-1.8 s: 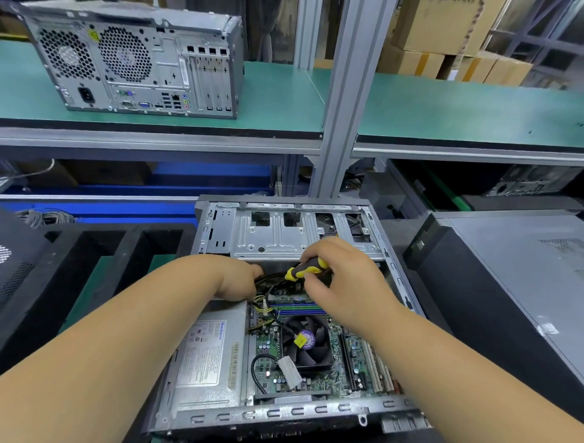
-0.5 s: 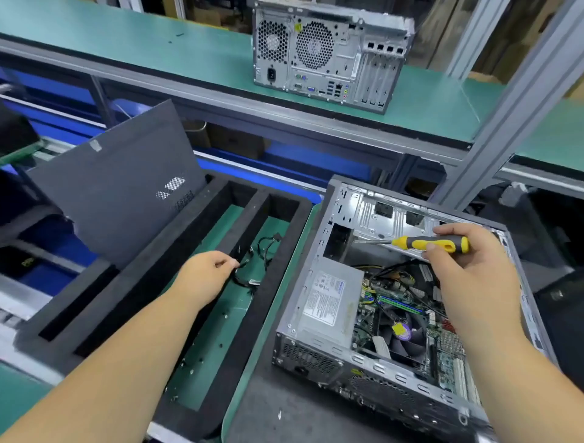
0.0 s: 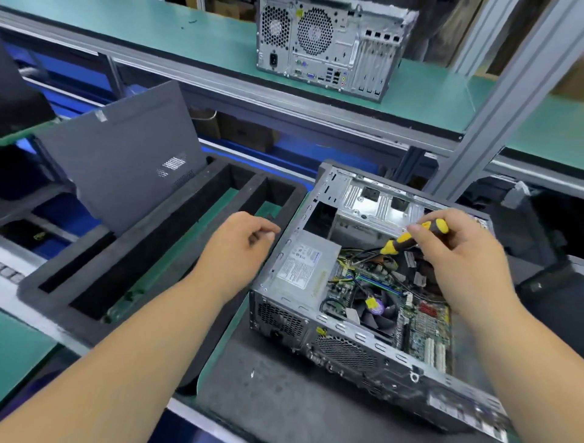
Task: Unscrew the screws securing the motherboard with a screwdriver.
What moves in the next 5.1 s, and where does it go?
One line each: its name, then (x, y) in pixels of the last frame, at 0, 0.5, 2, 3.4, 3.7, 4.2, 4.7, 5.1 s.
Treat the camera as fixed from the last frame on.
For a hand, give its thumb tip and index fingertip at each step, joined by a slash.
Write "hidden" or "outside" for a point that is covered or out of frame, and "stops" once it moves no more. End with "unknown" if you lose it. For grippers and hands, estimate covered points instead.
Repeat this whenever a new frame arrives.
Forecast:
yellow and black screwdriver: (401, 242) (375, 270) (345, 289) (350, 291) (347, 295) (345, 294) (351, 292) (353, 291)
left hand: (269, 233)/(281, 231) (330, 262)/(334, 242) (334, 260)/(335, 236) (323, 251)/(333, 236) stops
right hand: (413, 225)/(417, 227) (371, 265)/(380, 263) (338, 298)/(340, 290) (342, 303)/(340, 293) (348, 299)/(343, 287) (349, 294)/(341, 286) (345, 303)/(352, 280) (345, 303)/(349, 290)

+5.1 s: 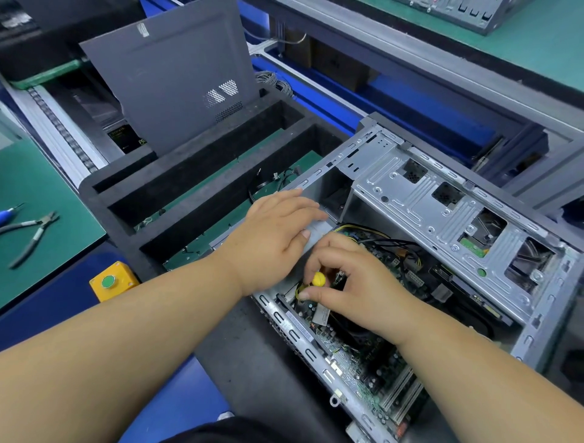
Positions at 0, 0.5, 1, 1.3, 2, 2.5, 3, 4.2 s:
right hand: (298, 292)/(308, 281) (298, 287)/(303, 275) (317, 282)/(307, 270) (306, 283)/(304, 271) (307, 289)/(302, 277) (315, 286)/(307, 275) (320, 278)/(306, 262) (306, 280)/(305, 266)

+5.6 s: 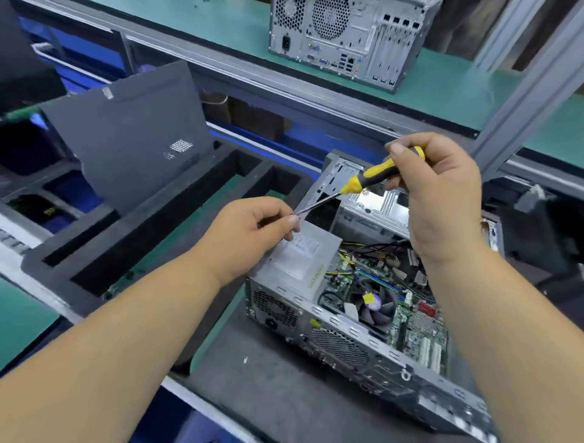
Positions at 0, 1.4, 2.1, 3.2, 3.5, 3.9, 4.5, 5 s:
yellow and black screwdriver: (362, 181) (456, 326) (434, 336) (437, 356) (437, 355) (438, 355) (448, 356) (449, 358)
left hand: (293, 218)/(297, 230) (425, 310)/(429, 310) (416, 313)/(423, 314) (413, 328)/(417, 328) (413, 332)/(416, 335) (415, 337)/(421, 341) (431, 380)/(442, 375) (431, 375)/(440, 369)
right hand: (394, 147)/(391, 148) (447, 314)/(452, 312) (421, 329)/(422, 322) (437, 353)/(424, 338) (429, 350)/(430, 344) (428, 351)/(427, 337) (449, 365)/(441, 350) (465, 365)/(440, 348)

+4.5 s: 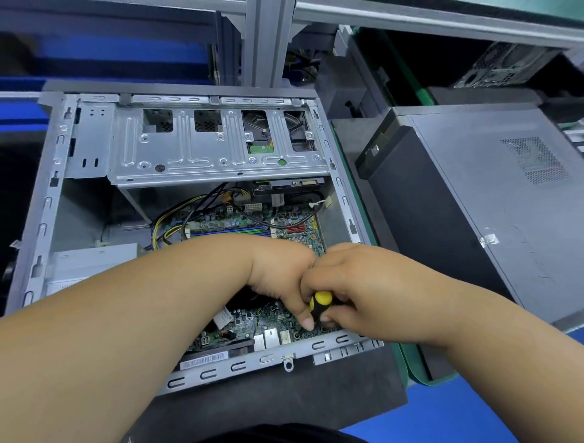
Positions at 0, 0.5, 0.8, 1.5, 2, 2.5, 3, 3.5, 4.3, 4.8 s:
left hand: (316, 328)/(324, 314) (315, 322)/(322, 304) (317, 324)/(319, 299) (315, 320)/(317, 306) (319, 323)/(320, 306) (317, 324)/(321, 305) (320, 326)/(325, 306) (319, 323)/(322, 305) (321, 322)/(323, 299) (285, 279)/(305, 278)
right hand: (323, 315)/(310, 305) (336, 306)/(308, 306) (313, 310)/(316, 293) (326, 301)/(317, 300) (326, 303)/(320, 300) (329, 298)/(310, 298) (320, 302)/(314, 295) (318, 298)/(311, 291) (312, 308)/(305, 288) (312, 304)/(308, 288)

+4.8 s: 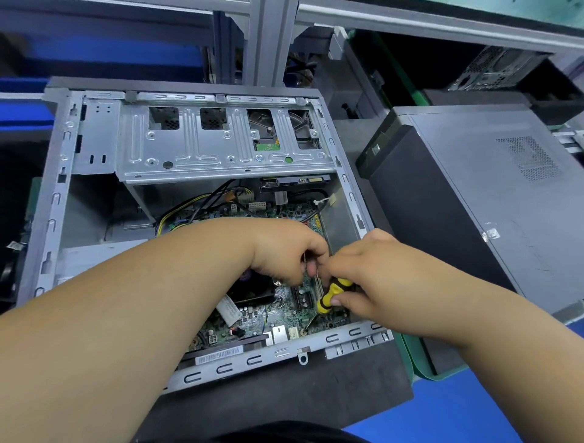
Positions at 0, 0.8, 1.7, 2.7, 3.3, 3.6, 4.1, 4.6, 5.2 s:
yellow and black screwdriver: (330, 297) (307, 198) (26, 268) (362, 248) (367, 285) (352, 294) (348, 299) stops
small metal screw: hidden (215, 244) outside hidden hidden hidden hidden hidden hidden
left hand: (293, 275)/(315, 273) (226, 243)/(224, 240) outside (283, 253)/(285, 252) (331, 287)/(330, 282) (338, 281)/(341, 275) (332, 308)/(337, 306) (336, 309)/(342, 308) (332, 308)/(337, 306)
right hand: (324, 298)/(319, 283) (340, 170)/(337, 174) (70, 229)/(47, 227) (372, 235)/(373, 238) (367, 278)/(361, 265) (365, 281)/(349, 276) (362, 288)/(342, 284) (372, 290)/(344, 284) (370, 297)/(337, 285)

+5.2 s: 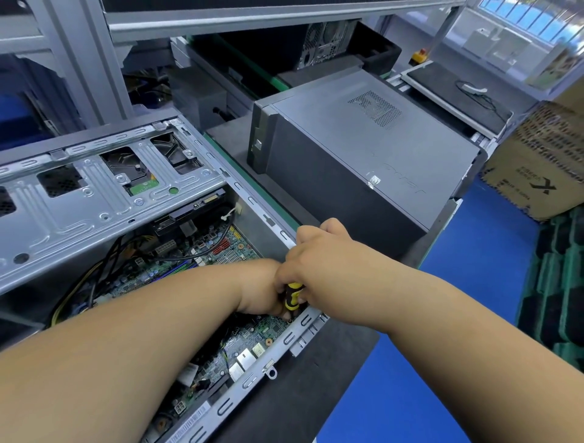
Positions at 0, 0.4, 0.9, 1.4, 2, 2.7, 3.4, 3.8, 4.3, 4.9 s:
yellow and black screwdriver: (292, 296) (295, 293) (294, 298) (303, 291) (300, 297) (290, 291) stops
left hand: (283, 305)/(284, 302) (286, 307)/(287, 295) (291, 305)/(291, 298) (298, 311)/(301, 297) (296, 309)/(293, 300) (295, 310)/(292, 302) (291, 314)/(287, 303) stops
right hand: (306, 280)/(275, 286) (288, 286)/(288, 272) (295, 282)/(280, 288) (296, 287)/(288, 292) (298, 280)/(297, 274) (282, 282)/(289, 272) (293, 289)/(285, 283) (282, 288)/(285, 276) (282, 290)/(289, 277) (284, 292)/(280, 282)

